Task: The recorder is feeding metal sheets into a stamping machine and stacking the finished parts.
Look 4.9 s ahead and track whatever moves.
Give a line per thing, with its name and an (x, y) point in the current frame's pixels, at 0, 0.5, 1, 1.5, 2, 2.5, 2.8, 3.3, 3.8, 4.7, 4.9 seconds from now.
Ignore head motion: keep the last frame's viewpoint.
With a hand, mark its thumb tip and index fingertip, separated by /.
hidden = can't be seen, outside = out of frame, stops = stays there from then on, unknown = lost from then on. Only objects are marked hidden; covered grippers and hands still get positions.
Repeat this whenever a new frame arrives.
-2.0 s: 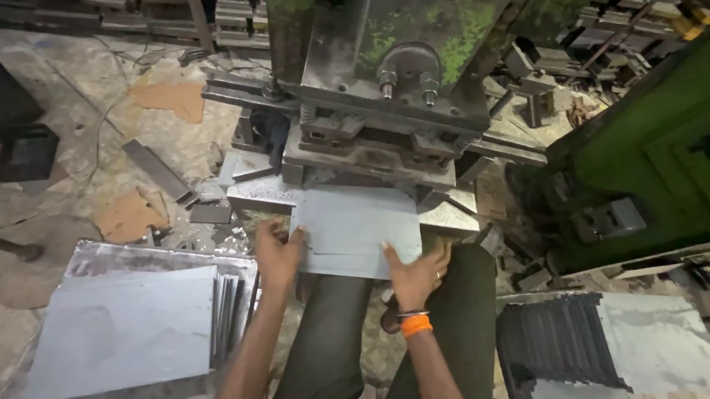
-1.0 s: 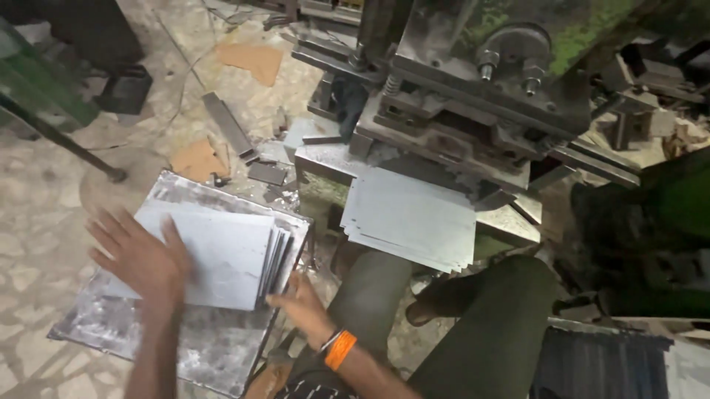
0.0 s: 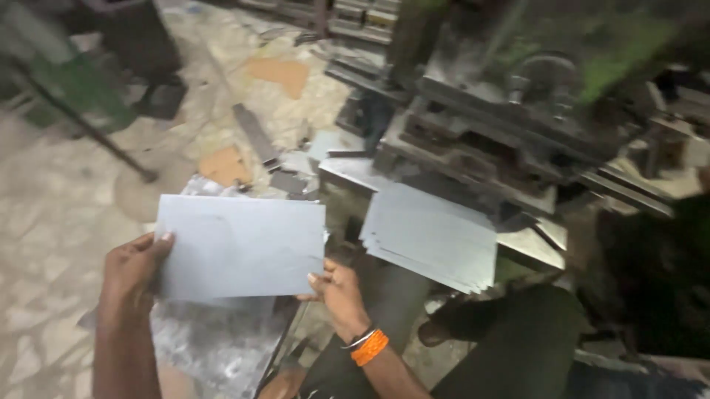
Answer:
grey metal sheet: (242, 247) (304, 243) (443, 203) (480, 180) (495, 153) (498, 145) (507, 142) (505, 138) (502, 140) (483, 158) (483, 158)
grey metal sheet: (196, 251) (203, 259) (261, 231) (261, 231) (261, 231) (261, 231) (261, 231) (261, 231) (261, 231) (216, 247) (208, 249)
left hand: (167, 241)/(164, 238) (168, 235)/(159, 238) (377, 208)/(382, 201) (425, 184)/(422, 179) (403, 170)/(413, 178) (423, 211)/(428, 213) (430, 210)/(434, 212) (423, 220)/(430, 221) (405, 214)/(408, 216) (187, 231)/(136, 240) (180, 232)/(141, 241)
right hand: (311, 281)/(307, 263) (362, 265)/(358, 250) (432, 256)/(433, 252) (478, 220)/(475, 223) (476, 164)/(473, 167) (486, 156)/(481, 154) (490, 159)/(485, 158) (486, 157)/(477, 161) (486, 157)/(475, 162) (458, 211)/(454, 210) (456, 184)/(448, 185)

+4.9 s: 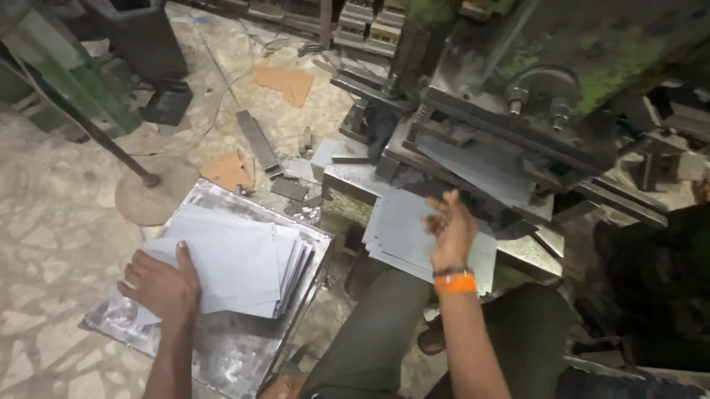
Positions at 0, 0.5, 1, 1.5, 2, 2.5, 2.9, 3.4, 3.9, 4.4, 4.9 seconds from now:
grey metal sheet: (477, 170) (485, 179) (454, 238) (441, 232) stops
grey metal sheet: (211, 262) (255, 262) (266, 269) (266, 269) (298, 257) (443, 258) (473, 224) (490, 206) (490, 161) (485, 153) (498, 151)
left hand: (183, 245)/(143, 254) (247, 234)/(218, 220) (362, 202)/(364, 192) (273, 207)/(261, 182) (286, 239)/(254, 215) (375, 239)/(378, 227) (381, 183)/(386, 179) (384, 171)/(400, 180) (383, 201)/(404, 210) (400, 228)/(415, 230) (419, 222)/(426, 223)
right hand: (457, 195)/(449, 196) (478, 186)/(471, 187) (448, 272)/(432, 283) (326, 290)/(339, 276) (348, 284)/(352, 270) (425, 292)/(424, 286) (436, 254)/(438, 256) (445, 237)/(445, 241) (463, 176)/(461, 183) (462, 166)/(463, 161) (469, 167)/(459, 174)

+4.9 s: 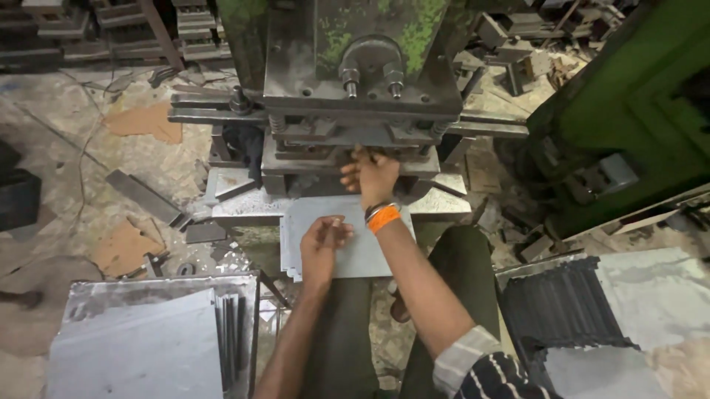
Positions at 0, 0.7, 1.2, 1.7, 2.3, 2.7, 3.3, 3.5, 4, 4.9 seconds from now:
grey metal sheet: (355, 238) (355, 238) (355, 238) (355, 238) (323, 246) (334, 255) hidden hidden hidden hidden
grey metal sheet: (364, 135) (360, 132) (361, 135) (361, 143) (401, 222) (369, 210) (303, 275) (330, 254) (336, 266) (360, 331)
left hand: (335, 222)/(343, 219) (344, 235)/(352, 229) (345, 235)/(352, 230) (345, 235)/(352, 231) (309, 260)/(302, 241) (309, 265)/(255, 246) (258, 268)/(251, 258) (279, 248)/(270, 241) (291, 250)/(279, 227) (328, 309)/(334, 241)
right hand: (360, 149)/(355, 159) (360, 151)/(353, 158) (358, 151)/(352, 159) (367, 149)/(361, 151) (417, 255)/(419, 251) (417, 236)/(406, 247) (363, 260)/(381, 226) (402, 230)/(410, 211) (403, 237)/(412, 216) (451, 260)/(454, 236)

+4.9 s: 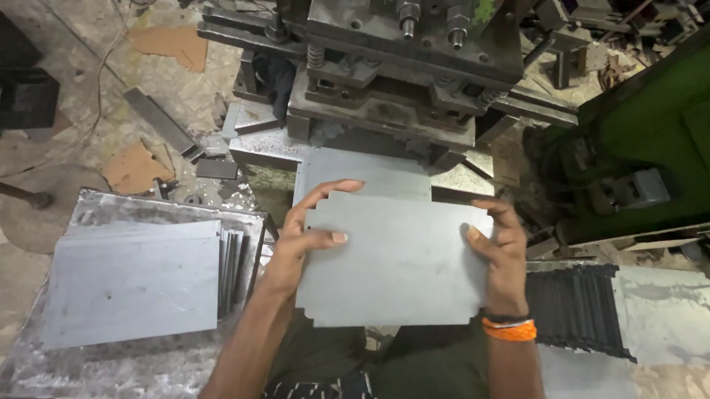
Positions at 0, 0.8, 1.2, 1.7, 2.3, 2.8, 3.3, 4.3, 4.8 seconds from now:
grey metal sheet: (394, 260) (402, 275) (391, 282) (369, 287) (362, 302) (430, 307) (409, 278) (371, 199) (421, 190)
left hand: (349, 245)/(363, 182) (323, 264)/(345, 184) (292, 266)/(302, 224) (248, 311)/(249, 313) (254, 284)/(263, 267) (359, 300)/(387, 237) (346, 252)/(364, 189) (314, 189)/(313, 178) (296, 195)/(291, 192)
right hand: (476, 229)/(483, 205) (575, 239)/(499, 253) (592, 239)/(504, 262) (561, 244)/(473, 238) (571, 252)/(473, 247) (591, 253)/(537, 243) (523, 224)/(492, 224) (427, 212)/(434, 203) (489, 175)/(495, 167)

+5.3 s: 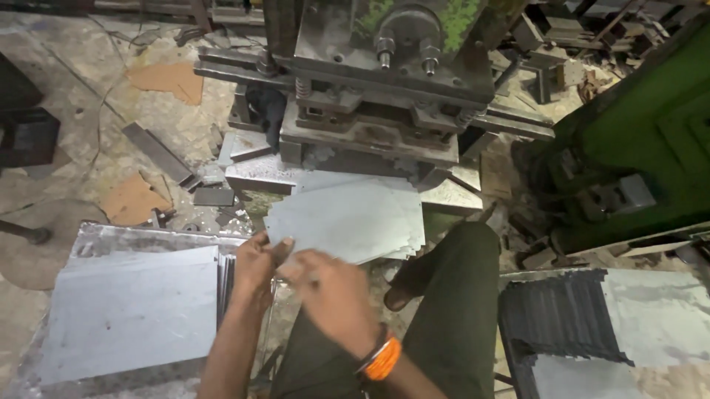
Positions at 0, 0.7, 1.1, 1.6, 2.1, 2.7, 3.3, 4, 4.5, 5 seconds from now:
grey metal sheet: (342, 224) (362, 238) (369, 253) (374, 263) (374, 268) (373, 268) (363, 225) (355, 224) stops
grey metal sheet: (133, 316) (133, 316) (133, 316) (133, 316) (133, 316) (133, 316) (133, 316) (133, 316) (133, 316) (246, 256)
left hand: (286, 244)/(273, 234) (310, 241)/(303, 214) (309, 257)/(309, 192) (320, 265)/(320, 201) (324, 270)/(319, 203) (318, 266)/(313, 206) (298, 217)/(278, 181) (310, 236)/(299, 218) (93, 290)/(22, 299) (188, 280)/(153, 288)
right hand: (296, 277)/(292, 260) (425, 231)/(435, 199) (431, 231)/(432, 203) (442, 230)/(443, 210) (478, 235)/(464, 212) (500, 226)/(436, 220) (425, 202)/(436, 187) (409, 248)/(408, 245) (261, 311)/(258, 298) (318, 271)/(309, 260)

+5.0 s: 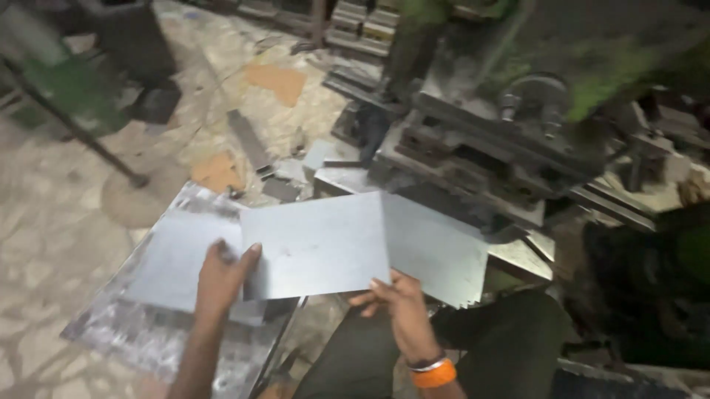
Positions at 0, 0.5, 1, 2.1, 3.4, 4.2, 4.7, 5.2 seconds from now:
grey metal sheet: (315, 246) (454, 208) (471, 162) (479, 163) (418, 262) stops
grey metal sheet: (180, 266) (180, 266) (180, 266) (180, 266) (226, 280) (459, 211) (460, 209) (473, 177)
left hand: (256, 250)/(221, 247) (390, 204)/(396, 198) (399, 225)/(406, 224) (410, 253)/(418, 250) (274, 265)/(237, 246) (412, 206)/(416, 201) (413, 194)/(415, 198) (380, 192)/(401, 204)
right hand: (373, 282)/(366, 269) (441, 251)/(442, 250) (458, 168)/(454, 167) (466, 173)/(452, 184) (292, 320)/(300, 296) (461, 251)/(454, 251) (469, 243)/(467, 249) (465, 185)/(460, 186)

